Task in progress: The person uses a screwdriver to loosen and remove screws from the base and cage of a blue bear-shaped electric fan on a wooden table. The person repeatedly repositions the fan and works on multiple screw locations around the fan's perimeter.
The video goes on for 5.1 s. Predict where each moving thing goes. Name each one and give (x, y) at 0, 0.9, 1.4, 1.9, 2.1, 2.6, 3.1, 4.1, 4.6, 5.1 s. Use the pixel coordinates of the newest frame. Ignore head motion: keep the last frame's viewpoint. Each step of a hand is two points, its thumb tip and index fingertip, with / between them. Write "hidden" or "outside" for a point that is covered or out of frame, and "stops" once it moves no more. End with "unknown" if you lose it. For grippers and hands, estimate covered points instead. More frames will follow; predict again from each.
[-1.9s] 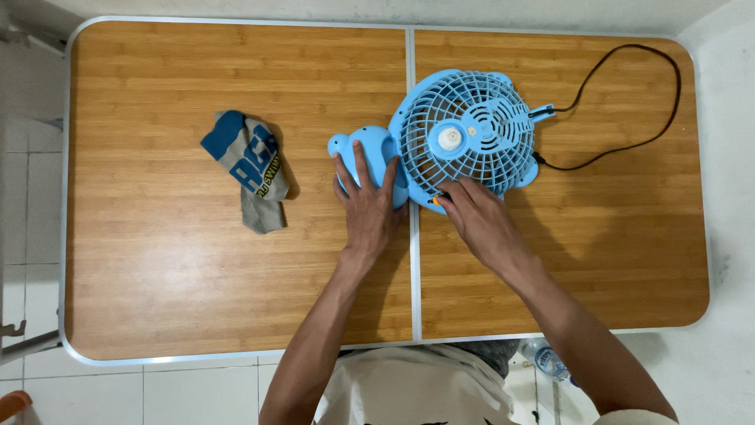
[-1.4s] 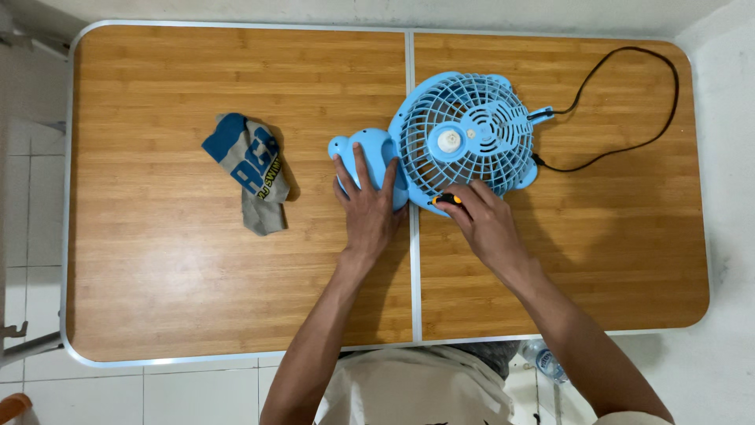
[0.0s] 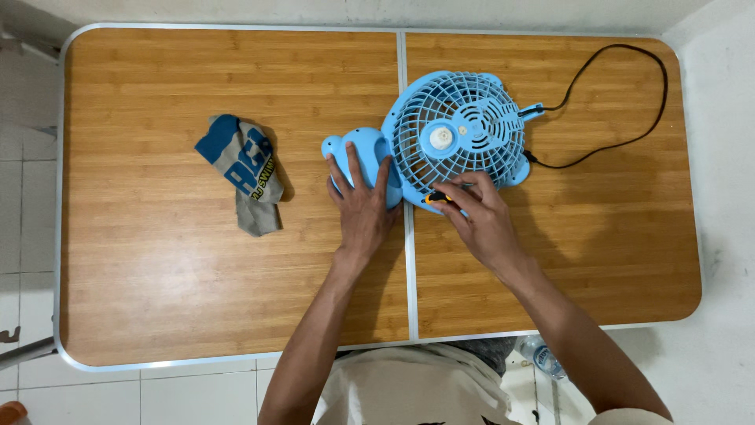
left hand: (402, 209)/(390, 157) (401, 211)/(390, 157) (415, 210)/(398, 171) (411, 206)/(408, 187) (410, 205)/(408, 186) (408, 206)/(409, 189) (408, 207)/(409, 189) (416, 200)/(411, 187) stops
right hand: (437, 209)/(436, 188) (439, 206)/(432, 186) (435, 217)/(429, 194) (440, 206)/(438, 191) (445, 205)/(442, 187) (444, 211)/(448, 198) (455, 206)/(456, 192) (439, 203)/(439, 182) (435, 216)/(432, 197) (440, 206)/(441, 187)

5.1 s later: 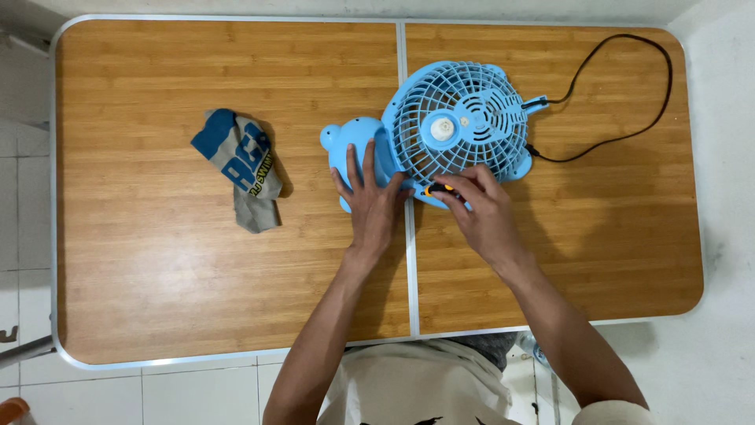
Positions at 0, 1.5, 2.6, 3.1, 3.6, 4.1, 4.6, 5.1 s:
right hand: (436, 198)/(437, 178) (427, 201)/(428, 180) (427, 193)/(427, 179) (418, 196)/(428, 186) (426, 193)/(434, 180) (437, 191)/(436, 168) stops

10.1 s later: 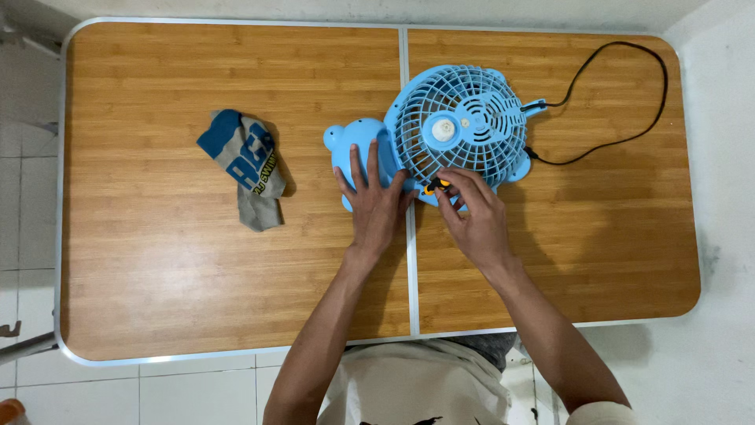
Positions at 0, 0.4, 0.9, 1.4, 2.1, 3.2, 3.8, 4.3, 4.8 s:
black and orange screwdriver: (435, 185) (440, 187) (441, 187) (441, 186) (441, 187) (441, 188) (441, 188) (441, 192) (451, 198)
left hand: (416, 195)/(407, 177) (416, 194)/(405, 179) (417, 194)/(407, 179) (417, 194)/(407, 179) (417, 195)/(407, 180) (418, 194)/(406, 179) (416, 195)/(406, 178) (382, 201)/(401, 176) (414, 216)/(410, 190)
right hand: (433, 196)/(437, 176) (439, 193)/(441, 177) (440, 193)/(441, 178) (439, 193)/(440, 178) (439, 192)/(440, 177) (440, 194)/(441, 179) (441, 194)/(442, 179) (443, 199)/(445, 182) (458, 204)/(462, 184)

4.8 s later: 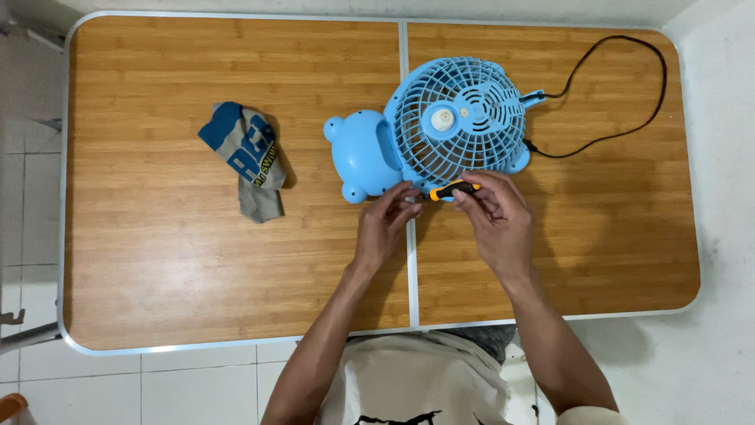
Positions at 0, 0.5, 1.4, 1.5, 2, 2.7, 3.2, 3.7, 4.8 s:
blue bear-shaped electric fan: (439, 128) (439, 128) (439, 128) (439, 128) (440, 119) (438, 108) stops
black and orange screwdriver: (452, 190) (473, 186) (518, 177) (528, 176) (530, 178) (502, 169) (487, 167) (482, 165) (479, 165)
left hand: (415, 210)/(411, 183) (396, 217)/(400, 208) (369, 224)/(369, 213) (368, 217)/(366, 211) (458, 185)/(455, 147) (457, 169)/(463, 126) (450, 166)/(458, 128) (449, 167)/(457, 129) (450, 165)/(457, 122)
right hand: (459, 196)/(464, 176) (479, 193)/(488, 171) (522, 182)/(538, 164) (536, 181)/(554, 162) (533, 184)/(547, 167) (502, 175)/(514, 158) (474, 175)/(487, 161) (471, 169)/(487, 160) (474, 171)/(479, 154)

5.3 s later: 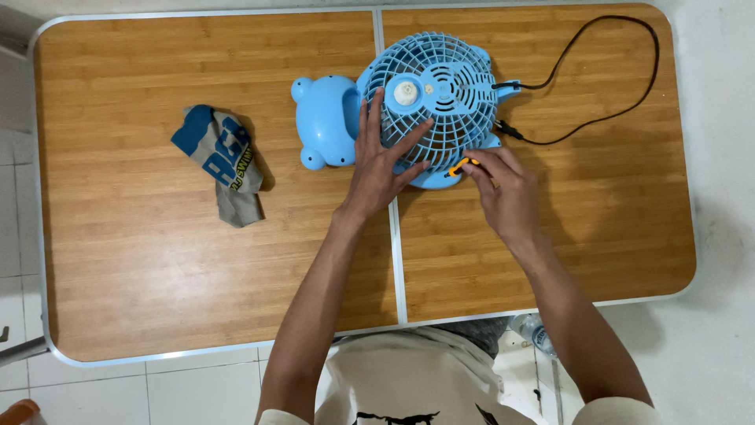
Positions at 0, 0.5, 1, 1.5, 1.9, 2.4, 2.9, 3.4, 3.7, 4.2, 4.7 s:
right hand: (465, 169)/(465, 154) (461, 173)/(458, 150) (459, 173)/(461, 146) (461, 175)/(454, 149) (468, 170)/(471, 145) (474, 170)/(462, 148) (465, 174)/(458, 153) (463, 177)/(458, 159) (460, 172)/(451, 156) (458, 174)/(455, 157) (458, 180)/(456, 167)

